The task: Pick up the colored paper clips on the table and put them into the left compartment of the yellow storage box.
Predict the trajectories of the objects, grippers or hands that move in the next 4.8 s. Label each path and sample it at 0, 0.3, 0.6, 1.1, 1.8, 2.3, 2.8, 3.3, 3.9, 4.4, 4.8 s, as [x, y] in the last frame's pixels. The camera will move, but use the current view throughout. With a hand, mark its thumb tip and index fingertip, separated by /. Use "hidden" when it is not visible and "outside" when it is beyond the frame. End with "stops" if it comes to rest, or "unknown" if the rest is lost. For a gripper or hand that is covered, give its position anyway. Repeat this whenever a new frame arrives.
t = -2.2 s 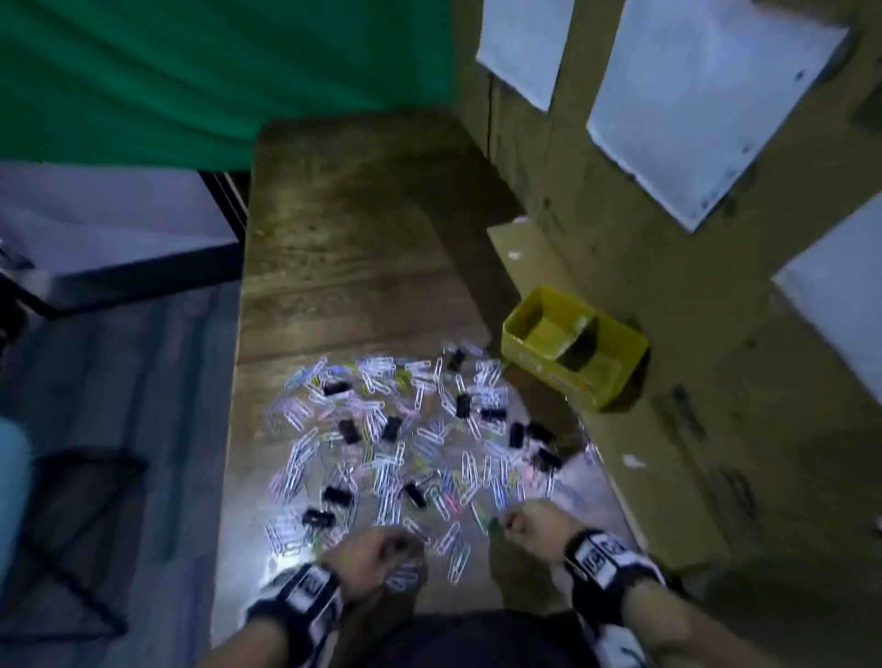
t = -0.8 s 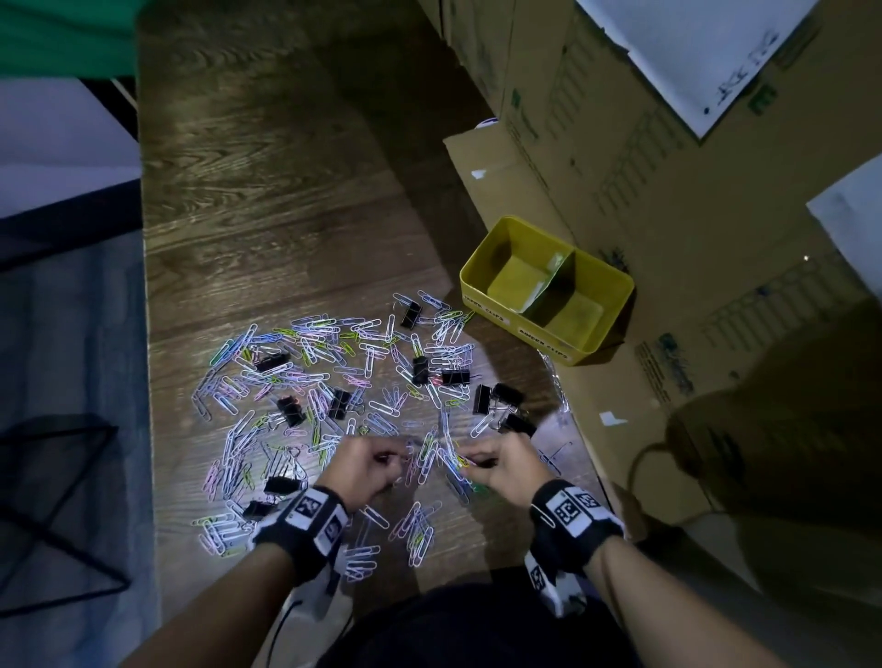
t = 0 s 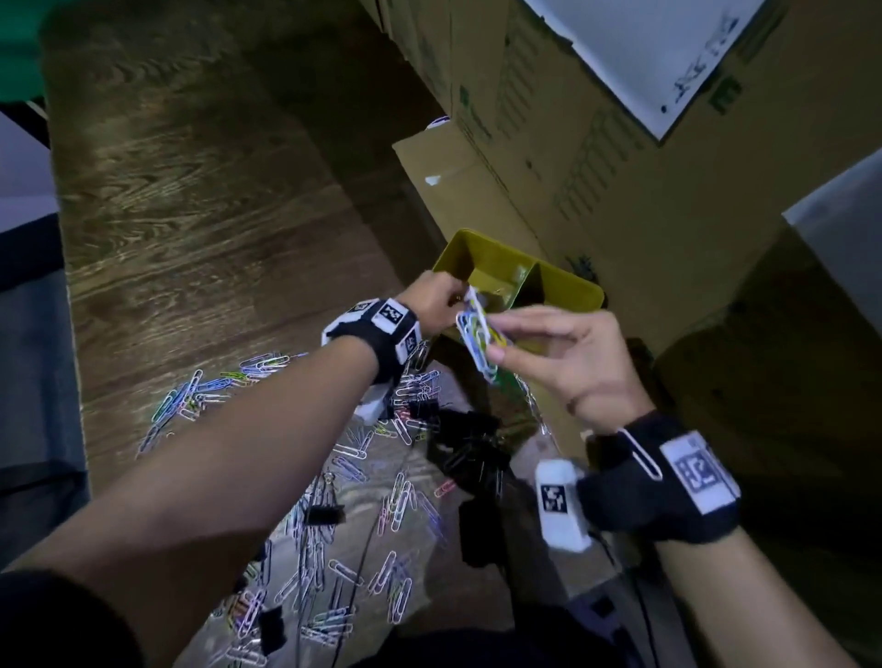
bunch of colored paper clips: [477, 335] [465, 285] [464, 307] [477, 311] [477, 311] [477, 311] [477, 311] [477, 311] hidden hidden hidden
bunch of colored paper clips: hidden hidden hidden hidden hidden hidden [421, 507] [444, 469] [489, 267] [457, 308] hidden
black binder clip: [494, 456] [494, 456] [494, 456] [502, 458] [518, 423] [504, 412] stops
left hand: [463, 308]/[470, 306] [409, 317]/[432, 313] [430, 437]/[445, 437] [441, 488]/[467, 454] [450, 537]/[488, 509] [423, 539]/[419, 471] [397, 515]/[410, 493] [375, 464]/[381, 451] [462, 292]/[466, 289] [374, 549]/[386, 556] [403, 603]/[402, 621]
right hand: [489, 356]/[490, 310] [465, 288]/[466, 265] [461, 307]/[455, 283] [492, 475]/[491, 457] [512, 437]/[508, 421] [426, 543]/[445, 460] [447, 522]/[434, 514] [439, 489]/[442, 475] [481, 285]/[484, 270] [444, 309]/[445, 286] [435, 575]/[429, 574]

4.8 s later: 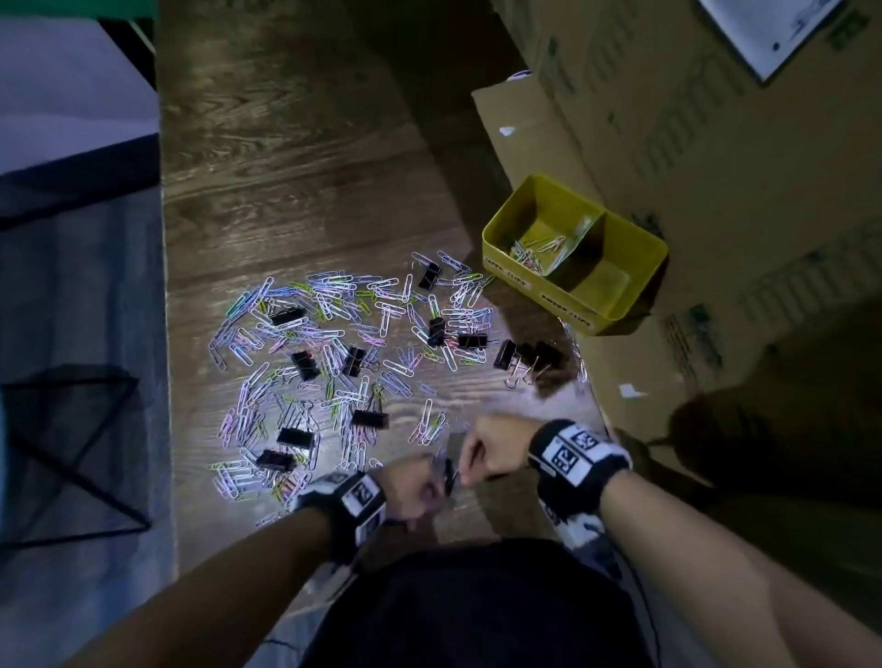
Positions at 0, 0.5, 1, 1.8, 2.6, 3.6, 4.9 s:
bunch of colored paper clips: hidden hidden hidden [431, 426] [531, 227] hidden hidden
bunch of colored paper clips: hidden hidden hidden [467, 421] [574, 225] hidden hidden
left hand: [433, 504]/[431, 519] [367, 532]/[371, 533] [433, 460]/[449, 404] [422, 434]/[427, 421] [534, 232]/[531, 220] [376, 441]/[383, 445] [399, 452]/[414, 424]
right hand: [469, 481]/[462, 480] [457, 462]/[475, 437] [450, 456]/[462, 406] [457, 432]/[456, 411] [554, 232]/[562, 204] [452, 434]/[452, 397] [437, 448]/[426, 438]

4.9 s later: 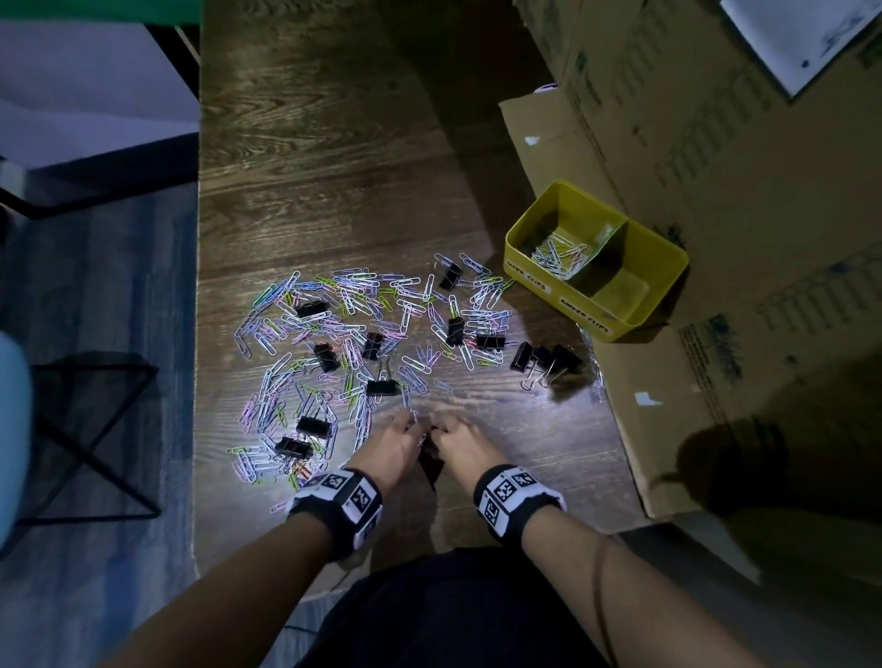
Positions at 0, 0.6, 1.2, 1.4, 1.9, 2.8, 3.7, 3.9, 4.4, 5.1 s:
bunch of colored paper clips: hidden hidden [404, 403] [399, 369] [552, 217] hidden hidden hidden hidden hidden
bunch of colored paper clips: hidden hidden [459, 413] [475, 387] [589, 224] [546, 254] hidden hidden hidden hidden
black binder clip: [314, 427] [314, 427] [314, 427] [314, 427] [314, 427] [314, 427] [326, 399] stops
black binder clip: [294, 448] [294, 448] [294, 448] [294, 448] [294, 448] [294, 448] [301, 503] [313, 447] [368, 390] [381, 388]
left hand: [413, 446]/[429, 420] [415, 456]/[431, 435] [427, 407]/[417, 403] [410, 369]/[406, 369] [557, 218]/[560, 214] [366, 358]/[365, 364] [310, 412]/[312, 402] [269, 415]/[275, 395] [322, 485]/[321, 450] [344, 494]/[338, 441]
right hand: [452, 444]/[440, 434] [457, 439]/[443, 428] [456, 422]/[454, 417] [471, 392]/[469, 385] [581, 227]/[586, 219] [555, 245]/[545, 247] [310, 508]/[317, 488] [323, 451]/[331, 436] [372, 400]/[376, 353] [342, 523]/[371, 444]

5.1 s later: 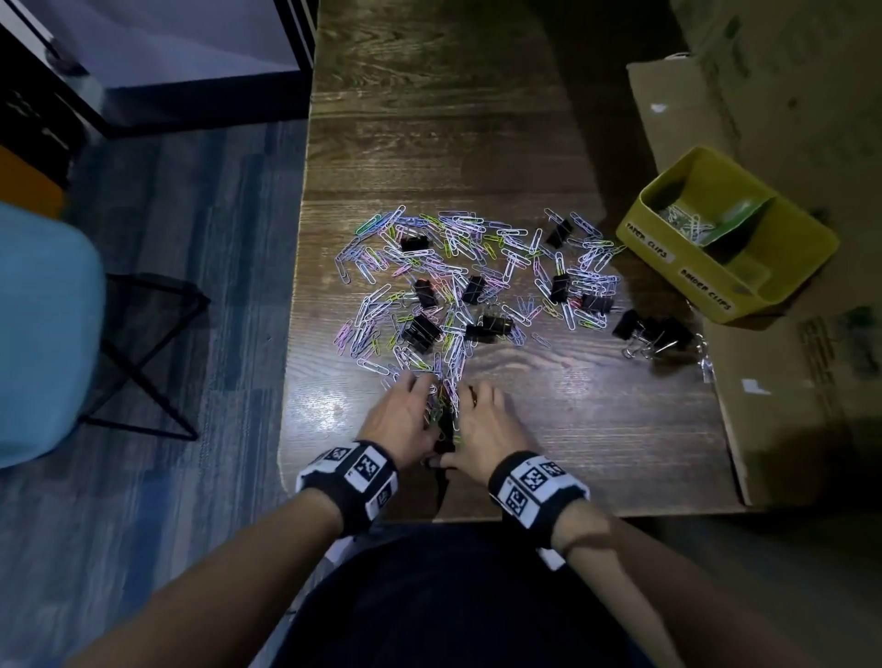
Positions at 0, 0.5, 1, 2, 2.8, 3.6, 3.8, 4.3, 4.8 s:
bunch of colored paper clips: hidden [432, 398] [443, 394] [701, 185] hidden hidden hidden hidden hidden
bunch of colored paper clips: hidden [461, 397] [476, 392] [808, 154] [681, 210] hidden hidden hidden hidden
left hand: [435, 428]/[434, 376] [435, 405]/[435, 389] [440, 399]/[440, 390] [691, 189]/[693, 182] [579, 241]/[583, 245] [464, 412]/[463, 375] [458, 417]/[439, 356] [462, 398]/[477, 386] [472, 364]/[477, 355]
right hand: [432, 455]/[466, 385] [460, 412]/[453, 392] [478, 398]/[476, 385] [779, 168]/[796, 143] [676, 213]/[678, 190] [476, 407]/[488, 361] [465, 428]/[487, 363] [500, 401]/[491, 390] [539, 359]/[542, 347]

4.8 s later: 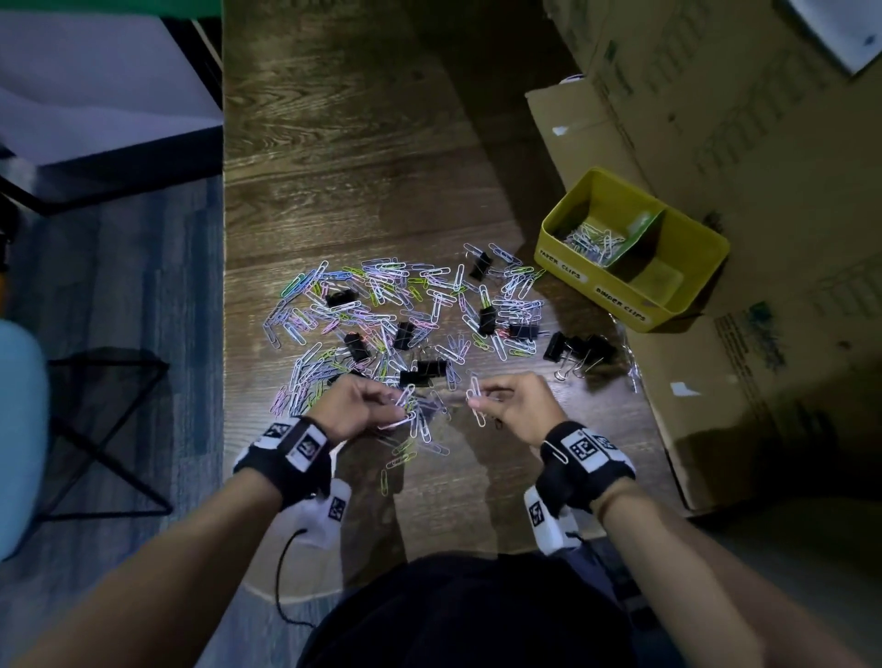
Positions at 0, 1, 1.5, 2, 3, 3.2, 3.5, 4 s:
bunch of colored paper clips: [477, 401] [611, 204] hidden hidden hidden hidden hidden hidden
left hand: [404, 416]/[406, 407] [584, 216]/[591, 212] [437, 368]/[446, 371] [415, 400]/[416, 360] [393, 441]/[393, 411] [394, 463]/[405, 417] [402, 467]/[403, 408] [424, 452]/[438, 401]
right hand: [467, 401]/[472, 385] [602, 204]/[607, 192] [551, 219]/[554, 208] [441, 397]/[446, 352] [428, 434]/[445, 373] [422, 460]/[432, 393] [429, 461]/[464, 382] [433, 457]/[469, 373]

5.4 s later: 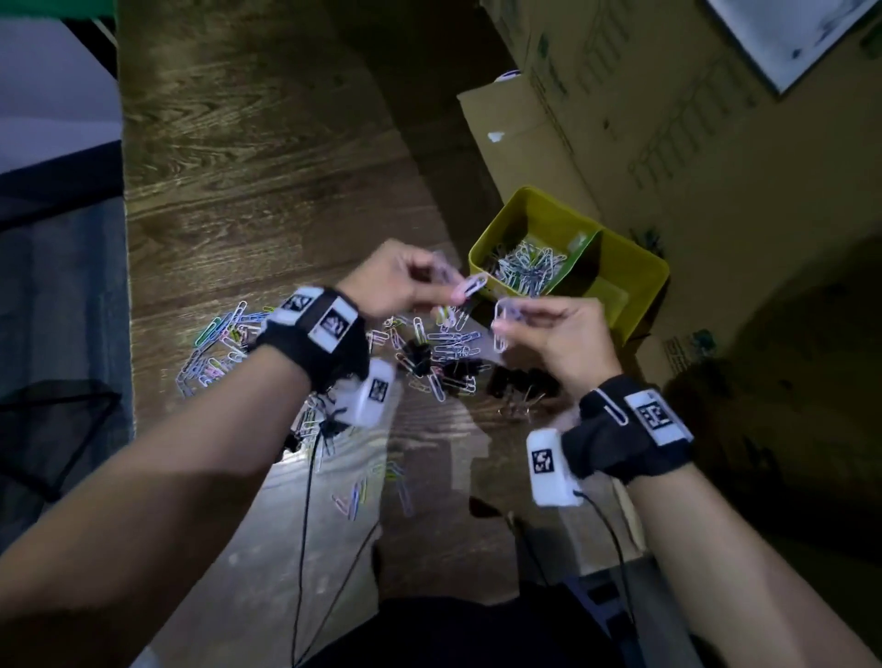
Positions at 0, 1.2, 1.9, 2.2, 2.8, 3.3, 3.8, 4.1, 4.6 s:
bunch of colored paper clips: hidden hidden hidden hidden hidden hidden [309, 481] [309, 435] [509, 216]
bunch of colored paper clips: hidden hidden hidden hidden hidden hidden [373, 473] [399, 420] [553, 262]
black binder clip: [277, 400] [277, 400] [284, 378] [297, 370] [297, 370] [297, 370] [297, 370] [297, 370] hidden
left hand: [465, 298]/[464, 294] [196, 366]/[204, 335] [225, 447]/[238, 407] [233, 466]/[233, 420] [329, 507]/[323, 449] [322, 504]/[329, 473] [304, 495]/[308, 477] [309, 450]/[305, 436] [507, 232]/[505, 211]
right hand: [494, 328]/[500, 298] [297, 428]/[276, 413] [295, 428]/[277, 405] [307, 418]/[283, 384] [342, 519]/[354, 463] [354, 499]/[334, 466] [366, 486]/[371, 458] [389, 441]/[393, 413] [539, 283]/[553, 251]

